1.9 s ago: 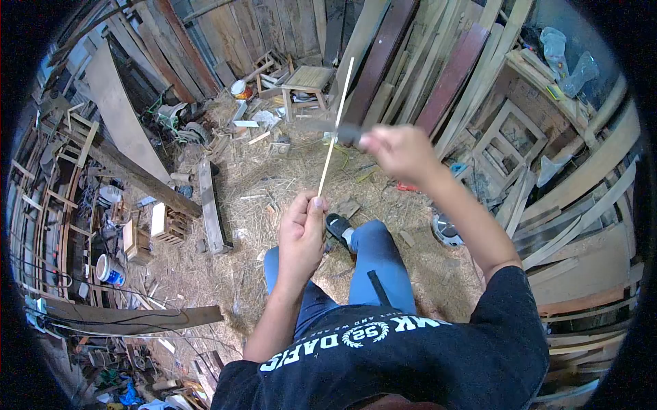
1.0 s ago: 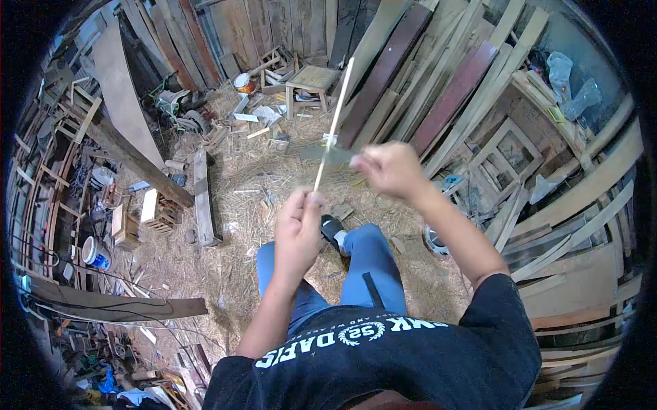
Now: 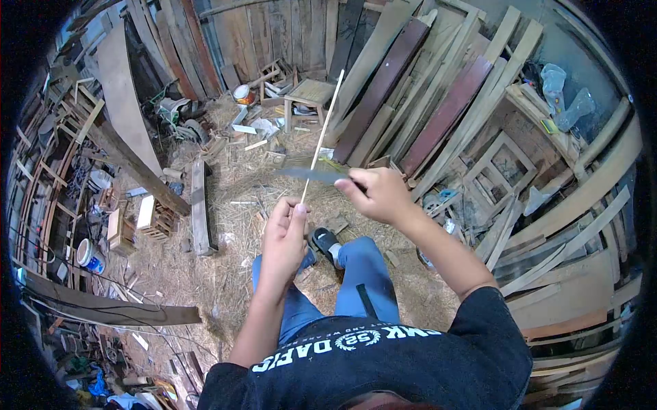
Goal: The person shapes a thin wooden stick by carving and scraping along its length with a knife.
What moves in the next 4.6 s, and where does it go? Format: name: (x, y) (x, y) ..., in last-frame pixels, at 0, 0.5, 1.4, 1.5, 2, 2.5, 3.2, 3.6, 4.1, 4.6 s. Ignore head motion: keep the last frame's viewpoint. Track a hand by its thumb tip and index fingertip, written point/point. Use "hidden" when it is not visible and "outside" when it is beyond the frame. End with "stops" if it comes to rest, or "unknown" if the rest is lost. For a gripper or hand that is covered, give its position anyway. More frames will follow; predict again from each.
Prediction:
thin wooden stick: (319, 145) (315, 141) (323, 164) (316, 156) (325, 163) (318, 183) (325, 210) (327, 206) (312, 224) (313, 276)
knife with black handle: (331, 177) (308, 191) (359, 122) (327, 170) (338, 158) (385, 111) (381, 103) (372, 116) (346, 169) (357, 219)
left hand: (302, 205)/(309, 210) (304, 201)/(312, 207) (305, 226)/(313, 239) (304, 218)/(312, 230) (310, 226)/(319, 239) (298, 241)/(306, 250) (308, 246)/(321, 247) (324, 220)/(333, 233) (309, 242)/(328, 242) (315, 294)/(335, 285)
right hand: (339, 181)/(359, 189) (324, 199)/(352, 196) (368, 129)/(382, 142) (337, 179)/(359, 182) (343, 170)/(365, 176) (395, 123)/(397, 153) (356, 131)/(354, 141) (355, 145)/(355, 155) (359, 191)/(367, 212) (371, 241)/(371, 260)

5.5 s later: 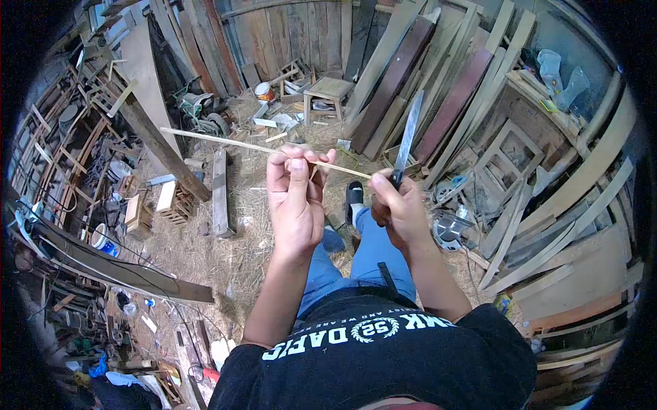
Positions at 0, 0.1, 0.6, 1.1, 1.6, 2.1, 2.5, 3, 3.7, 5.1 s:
thin wooden stick: (272, 151) (272, 156) (324, 175) (332, 145) (331, 151) (332, 156) (326, 155) (321, 171) (345, 149) (332, 192)
knife with black handle: (404, 149) (406, 146) (403, 108) (333, 165) (344, 153) (353, 151) (336, 177) (366, 131) (329, 195) (369, 117)
left hand: (297, 162)/(297, 151) (296, 163)/(287, 143) (277, 205)/(272, 197) (314, 196)/(321, 210) (313, 203)/(320, 215) (311, 209)/(316, 220) (307, 200)/(312, 210) (306, 210)/(311, 219) (326, 204)/(331, 212) (316, 239)/(324, 249)
right hand: (375, 177)/(372, 185) (379, 171)/(377, 180) (385, 140)/(391, 141) (349, 172)/(365, 178) (355, 161)/(379, 170) (362, 157)/(378, 162) (344, 179)/(362, 185) (374, 140)/(379, 154) (340, 199)/(363, 195) (351, 144)/(353, 152)

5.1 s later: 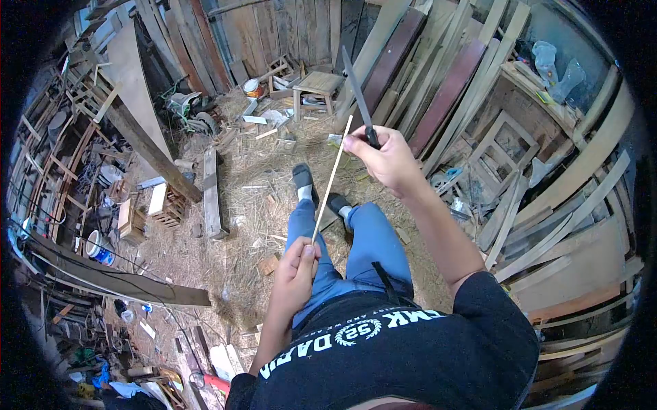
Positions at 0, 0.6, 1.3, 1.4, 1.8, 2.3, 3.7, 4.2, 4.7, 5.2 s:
thin wooden stick: (326, 195) (331, 216) (340, 204) (334, 216) (332, 189) (312, 185) (316, 184) (321, 181) (313, 187) (314, 187)
knife with black handle: (364, 113) (371, 120) (340, 209) (377, 123) (335, 193) (345, 146) (333, 157) (320, 190) (331, 156) (331, 151)
left hand: (312, 246)/(320, 255) (331, 221)/(340, 231) (332, 229)/(339, 242) (327, 230)/(334, 242) (323, 210)/(329, 222) (310, 196)/(319, 203) (311, 192)/(320, 204) (317, 194)/(324, 210) (311, 196)/(321, 206) (315, 200)/(323, 208)
right hand: (346, 142)/(347, 150) (347, 156)/(347, 160) (356, 216)/(382, 206) (387, 140)/(403, 148) (352, 202)/(375, 195) (357, 150)/(375, 160) (344, 165)/(360, 167) (331, 196)/(357, 186) (348, 156)/(368, 163) (339, 163)/(361, 164)

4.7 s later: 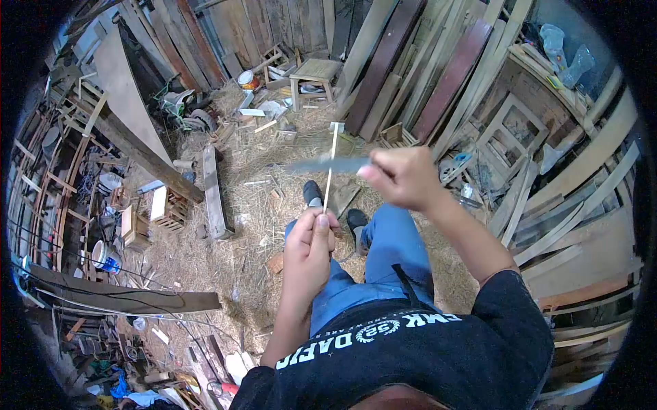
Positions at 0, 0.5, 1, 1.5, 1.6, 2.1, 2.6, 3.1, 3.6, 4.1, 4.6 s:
thin wooden stick: (325, 203) (327, 203) (329, 179) (333, 196) (343, 179) (323, 212) (322, 243) (315, 256) (322, 236) (328, 206) (326, 244)
knife with black handle: (344, 164) (343, 156) (329, 190) (344, 165) (332, 193) (346, 171) (402, 103) (398, 108) (368, 175) (332, 218) (412, 150)
left hand: (324, 215)/(336, 224) (328, 218)/(338, 226) (326, 203)/(337, 209) (335, 210)/(344, 215) (340, 208)/(350, 209) (326, 227)/(336, 230) (322, 259)/(332, 263) (315, 271)/(321, 265) (321, 257)/(325, 247) (322, 241)/(323, 232) (325, 263)/(336, 253)
right hand: (365, 164)/(386, 168) (353, 171)/(378, 168) (345, 195)/(372, 189) (356, 176)/(385, 177) (353, 199)/(381, 192) (368, 174)/(393, 175) (411, 117)/(411, 134) (413, 125)/(418, 137) (373, 181)/(394, 178) (352, 227)/(386, 213) (413, 172)/(404, 180)

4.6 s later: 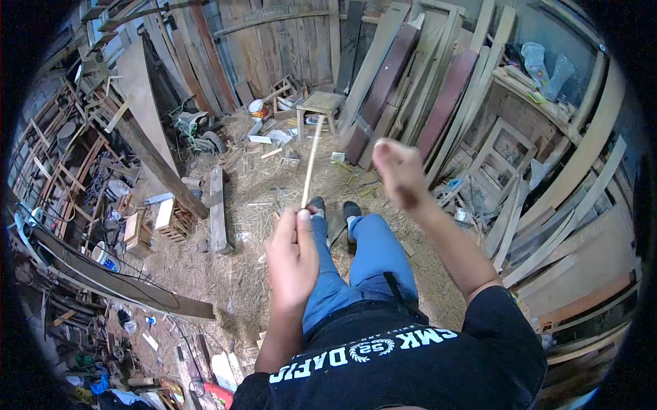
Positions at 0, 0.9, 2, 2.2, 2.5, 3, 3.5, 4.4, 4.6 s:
thin wooden stick: (305, 200) (320, 213) (325, 211) (313, 202) (312, 184) (299, 190) (292, 203) (305, 205) (308, 190)
knife with black handle: (372, 135) (398, 127) (365, 126) (338, 156) (308, 196) (298, 188) (326, 131) (324, 167) (310, 200)
left hand: (303, 214)/(313, 211) (319, 230)/(327, 231) (324, 224)/(336, 230) (310, 213)/(326, 223) (306, 208)/(319, 218) (294, 200)/(306, 211) (289, 208)/(300, 219) (302, 208)/(310, 216) (302, 205)/(312, 216)
right hand: (370, 148)/(370, 162) (399, 146)/(398, 153) (372, 143)/(394, 155) (349, 163)/(371, 172) (318, 196)/(348, 192) (307, 191)/(334, 188) (329, 140)/(347, 154) (333, 169)/(350, 176) (325, 201)/(341, 197)

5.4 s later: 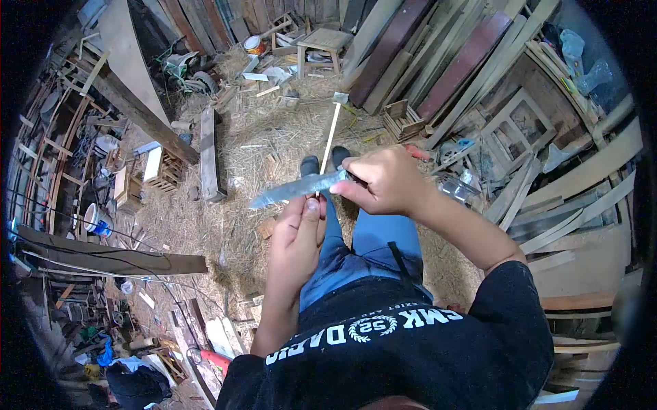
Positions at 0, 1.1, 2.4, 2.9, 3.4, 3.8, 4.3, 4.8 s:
thin wooden stick: (322, 170) (238, 139) (364, 99) (343, 79) (352, 73) (339, 96) (346, 112) (350, 101)
knife with black handle: (316, 182) (375, 133) (416, 70) (335, 142) (345, 141) (371, 92) (384, 118) (337, 166)
left hand: (312, 194)/(323, 210) (256, 149)/(256, 140) (331, 151)/(339, 169) (324, 147)/(335, 155) (335, 154)/(345, 161) (330, 149)/(338, 162) (330, 171)/(336, 183) (333, 178)/(337, 184)
right hand: (333, 189)/(364, 180) (358, 152)/(373, 178) (408, 81)/(404, 101) (354, 148)/(371, 146) (357, 149)/(384, 134) (381, 102)/(395, 106) (392, 124)/(405, 139) (349, 169)/(380, 167)

